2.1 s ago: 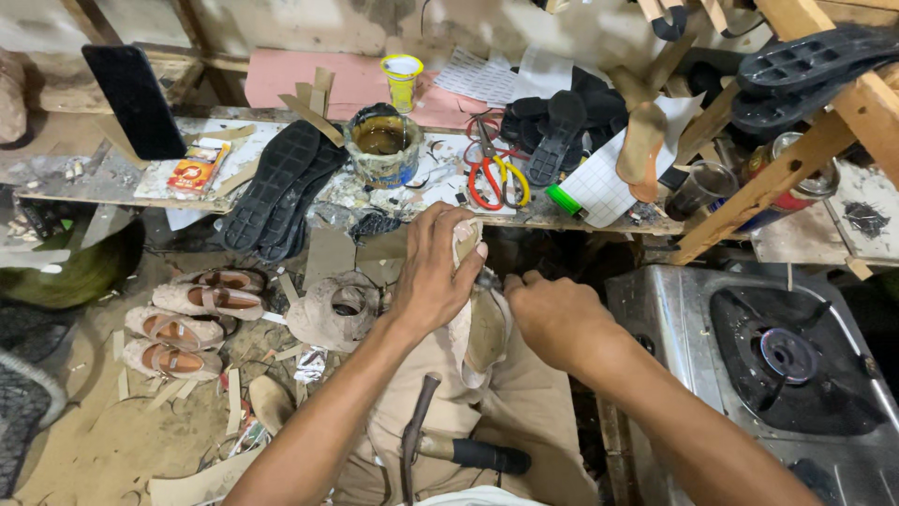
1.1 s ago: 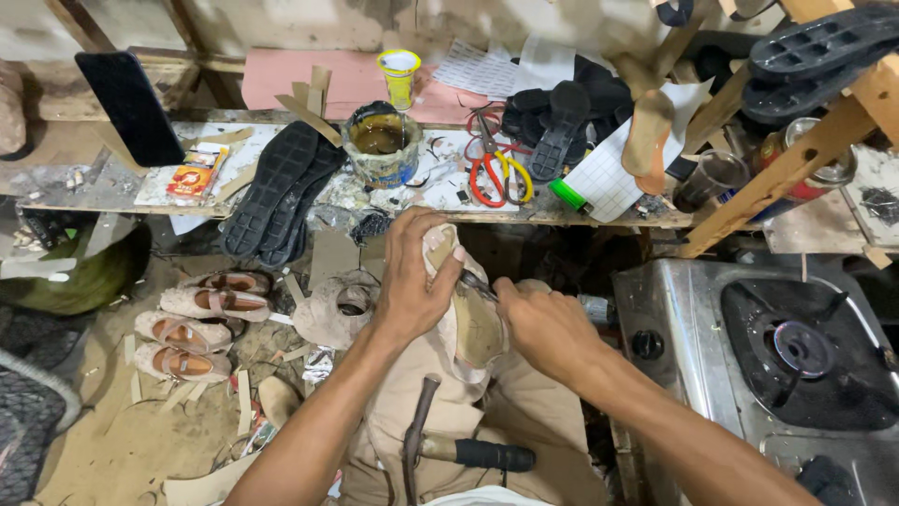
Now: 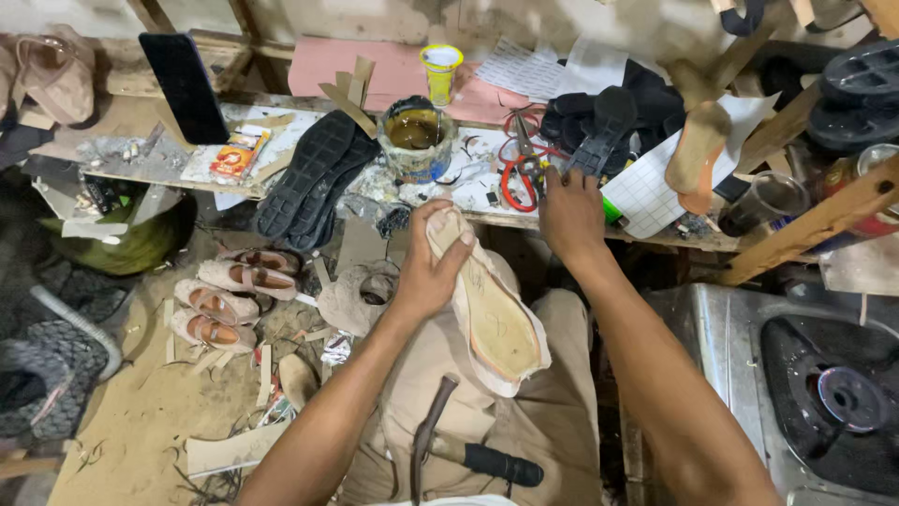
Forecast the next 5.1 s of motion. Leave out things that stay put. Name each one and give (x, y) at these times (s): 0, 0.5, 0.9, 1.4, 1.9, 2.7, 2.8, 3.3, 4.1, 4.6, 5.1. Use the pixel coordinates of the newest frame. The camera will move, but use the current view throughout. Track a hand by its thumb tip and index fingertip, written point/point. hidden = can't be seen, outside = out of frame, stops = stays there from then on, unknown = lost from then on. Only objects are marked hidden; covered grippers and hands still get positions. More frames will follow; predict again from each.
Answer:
beige fabric shoe on a last: (486, 304) (472, 302) (469, 301) (468, 298) (482, 306) (494, 315) (493, 317) (487, 305) (563, 326) (550, 322) (544, 311)
hammer with black grip: (464, 453) (464, 453) (464, 453) (464, 453) (464, 453) (464, 453) (464, 453) (464, 453) (589, 411) (598, 366) (590, 364)
left hand: (467, 239)/(446, 207) (449, 223)/(441, 201) (451, 220)/(446, 204) (496, 248)/(462, 201) (487, 249)/(468, 210) (497, 253)/(479, 208) (493, 255)/(475, 209) (484, 249)/(439, 207) (521, 333)/(527, 267) (527, 326)/(527, 270) (521, 319)/(525, 262)
right hand: (543, 196)/(549, 162) (491, 264)/(491, 260) (490, 286)/(487, 273) (466, 322)/(480, 286) (495, 260)/(490, 223) (496, 284)/(502, 234) (494, 281)/(499, 234) (523, 334)/(517, 319) (587, 414)/(569, 420) (588, 351)/(588, 341) (579, 350)/(593, 323)

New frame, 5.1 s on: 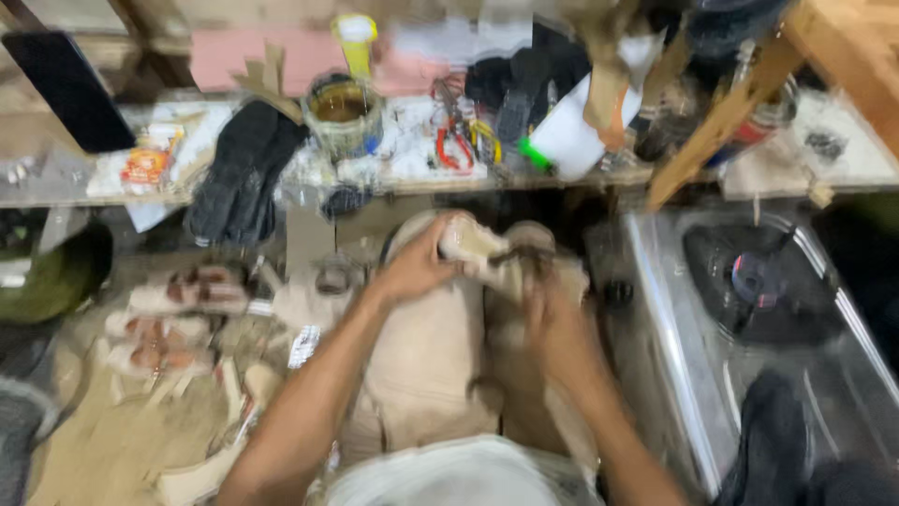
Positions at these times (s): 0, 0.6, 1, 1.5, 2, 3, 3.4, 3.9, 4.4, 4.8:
beige fabric shoe on a last: (494, 261) (509, 269) (489, 247) (560, 243) (526, 313) (516, 316) (541, 335) (802, 318) (650, 295) (436, 261)
hammer with black grip: (542, 298) (528, 342) (456, 397) stops
left hand: (474, 273)/(469, 220) (468, 274)/(461, 219) (453, 222)/(447, 195) (527, 231)/(521, 184) (498, 270)/(502, 229) (514, 250)/(516, 186) (556, 254)/(548, 196) (513, 261)/(522, 253) (528, 274)/(529, 225) (423, 234)/(379, 177)
right hand: (531, 287)/(539, 261) (519, 330)/(516, 309) (522, 285)/(549, 234) (590, 284)/(609, 245) (556, 297)/(537, 284) (536, 291)/(501, 290) (576, 317)/(519, 303) (768, 315)/outside (672, 307)/(690, 268) (449, 252)/(446, 217)

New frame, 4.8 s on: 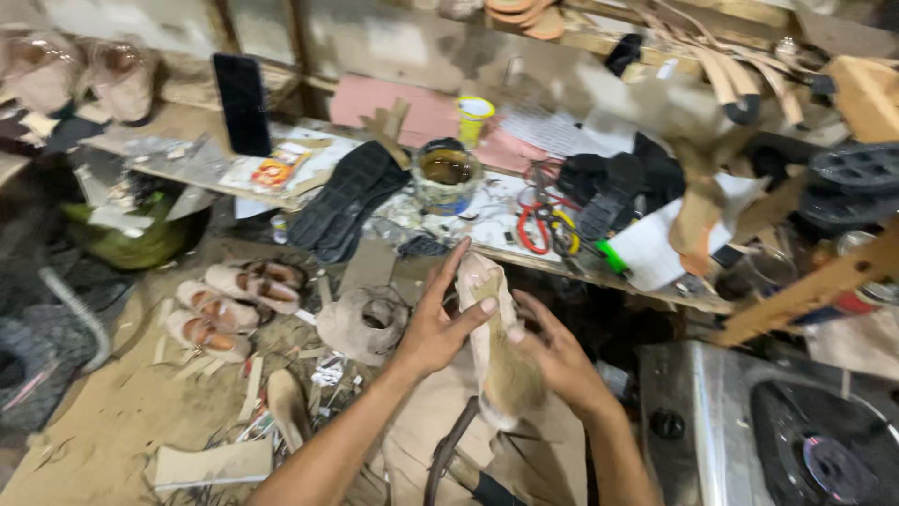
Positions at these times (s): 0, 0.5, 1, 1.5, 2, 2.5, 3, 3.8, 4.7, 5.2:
beige fabric shoe on a last: (494, 337) (489, 334) (495, 336) (489, 330) (487, 321) (498, 327) (492, 325) (486, 342) (444, 468) (447, 470)
left hand: (491, 310)/(467, 245) (450, 278)/(461, 253) (464, 280)/(473, 255) (468, 277)/(474, 249) (458, 272)/(463, 249) (463, 283)/(465, 242) (452, 279)/(456, 248) (498, 271)/(499, 231) (481, 379)/(489, 323) (482, 371)/(493, 326)
right hand: (510, 333)/(514, 297) (470, 294)/(480, 262) (485, 306)/(510, 258) (466, 323)/(501, 279) (458, 321)/(500, 272) (463, 322)/(484, 269) (454, 325)/(471, 274) (465, 329)/(521, 277) (500, 370)/(475, 346) (496, 379)/(477, 358)

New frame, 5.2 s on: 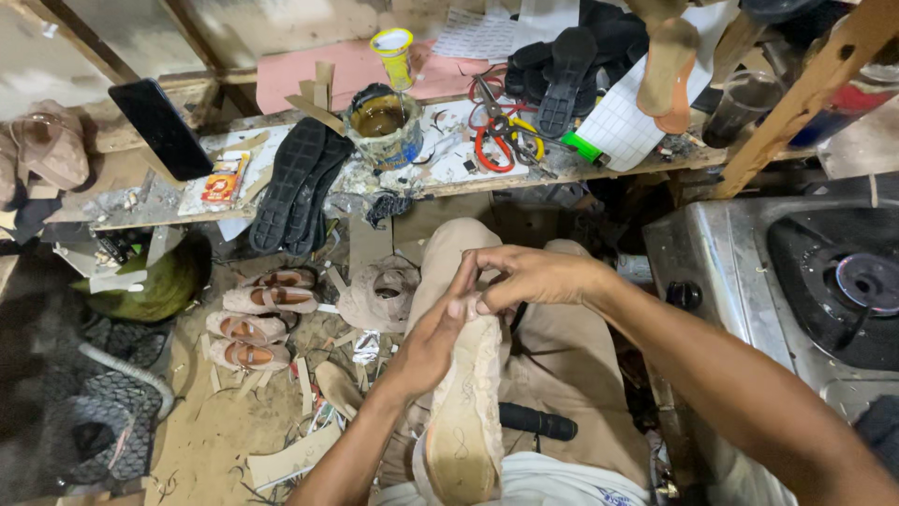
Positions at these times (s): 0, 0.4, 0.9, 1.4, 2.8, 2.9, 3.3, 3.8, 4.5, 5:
beige fabric shoe on a last: (464, 405) (461, 406) (463, 406) (464, 407) (491, 263) (519, 255) (556, 265) (555, 277) (554, 279) (557, 269)
hammer with black grip: (508, 416) (508, 416) (508, 416) (508, 416) (508, 416) (508, 416) (508, 416) (711, 333) (581, 306) (563, 319)
left hand: (466, 304)/(469, 257) (467, 306)/(472, 260) (470, 305)/(476, 260) (476, 306)/(491, 272) (401, 205)/(400, 188) (429, 209)/(431, 194) (526, 290)/(517, 233) (511, 299)/(500, 244) (515, 304)/(506, 248) (514, 286)/(505, 232)
right hand: (486, 307)/(465, 294) (489, 318)/(465, 297) (482, 312)/(462, 295) (495, 318)/(474, 277) (473, 306)/(475, 226) (511, 290)/(493, 229) (544, 315)/(559, 266) (730, 322)/(750, 266) (551, 291)/(546, 300) (551, 285)/(537, 288)

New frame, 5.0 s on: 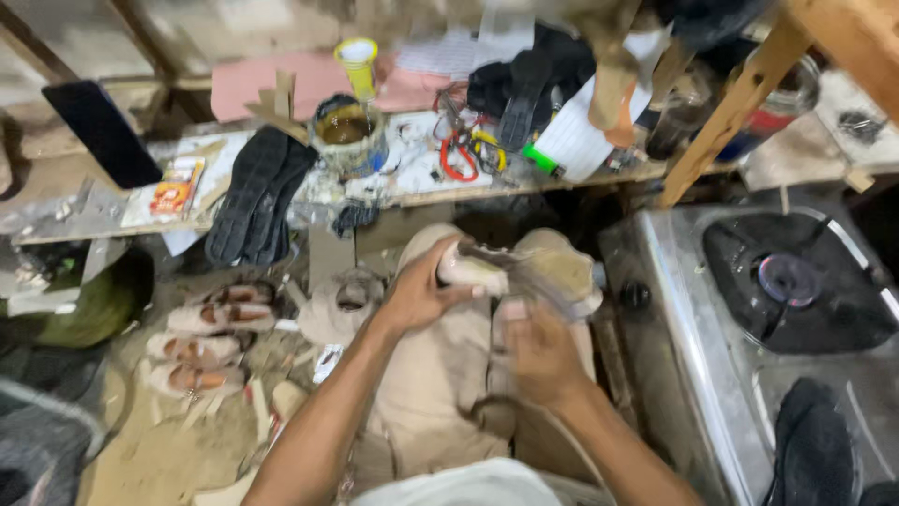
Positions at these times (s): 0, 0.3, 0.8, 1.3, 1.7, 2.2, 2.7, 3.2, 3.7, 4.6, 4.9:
beige fabric shoe on a last: (520, 275) (519, 273) (522, 286) (519, 288) (558, 266) (528, 266) (524, 260) (557, 256) (703, 295) (464, 383) (468, 393)
hammer with black grip: (528, 320) (525, 323) (641, 280) (489, 448) (496, 457) stops
left hand: (480, 293)/(469, 241) (477, 294)/(469, 240) (480, 297)/(469, 255) (523, 315)/(577, 254) (529, 241)/(579, 229) (483, 210)/(561, 241) (469, 211)/(560, 211) (506, 215)/(562, 214) (567, 280)/(570, 257) (428, 329)/(448, 325) (425, 332)/(445, 338)
right hand: (516, 290)/(502, 293) (543, 303)/(544, 305) (633, 294)/(594, 292) (465, 445)/(465, 426) (557, 350)/(555, 320) (522, 341)/(565, 286) (506, 351)/(573, 284) (564, 330)/(579, 296) (692, 359)/(742, 327) (510, 333)/(513, 329) (520, 332)/(519, 336)

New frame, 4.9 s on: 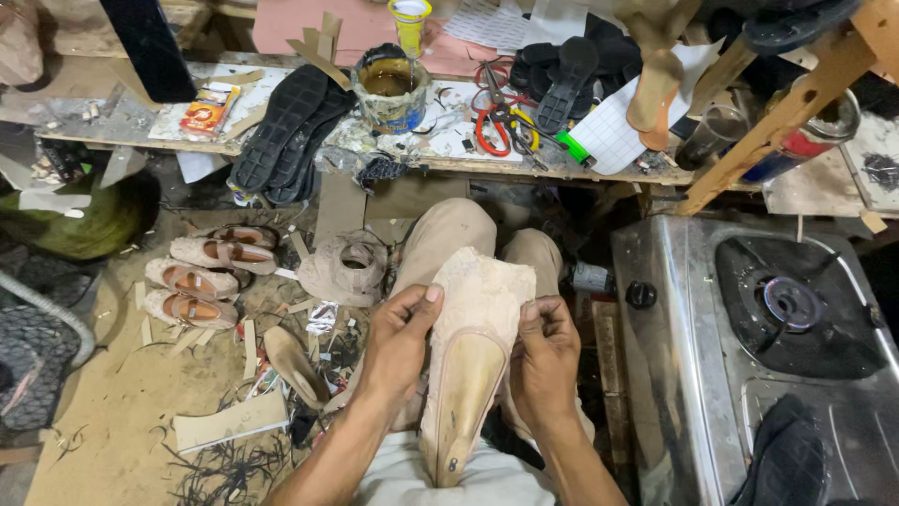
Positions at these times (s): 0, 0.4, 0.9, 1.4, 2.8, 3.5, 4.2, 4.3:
beige fabric shoe on a last: (471, 358) (466, 368) (469, 366) (473, 365) (568, 248) (528, 249) (535, 246) (536, 243)
hammer with black grip: (504, 410) (504, 410) hidden hidden (471, 368) (698, 339) (648, 292) (712, 334)
left hand: (439, 292)/(456, 303) (438, 304)/(458, 312) (442, 303)/(455, 317) (455, 308)/(461, 316) (600, 190)/(618, 210) (569, 287)/(548, 232) (550, 246)/(538, 229) (554, 251)/(550, 228)
right hand: (531, 309)/(529, 313) (507, 317)/(504, 303) (524, 329)/(501, 327) (518, 339)/(514, 322) (459, 387)/(468, 357) (641, 308)/(656, 280) (624, 307)/(630, 288) (645, 334)/(672, 323)

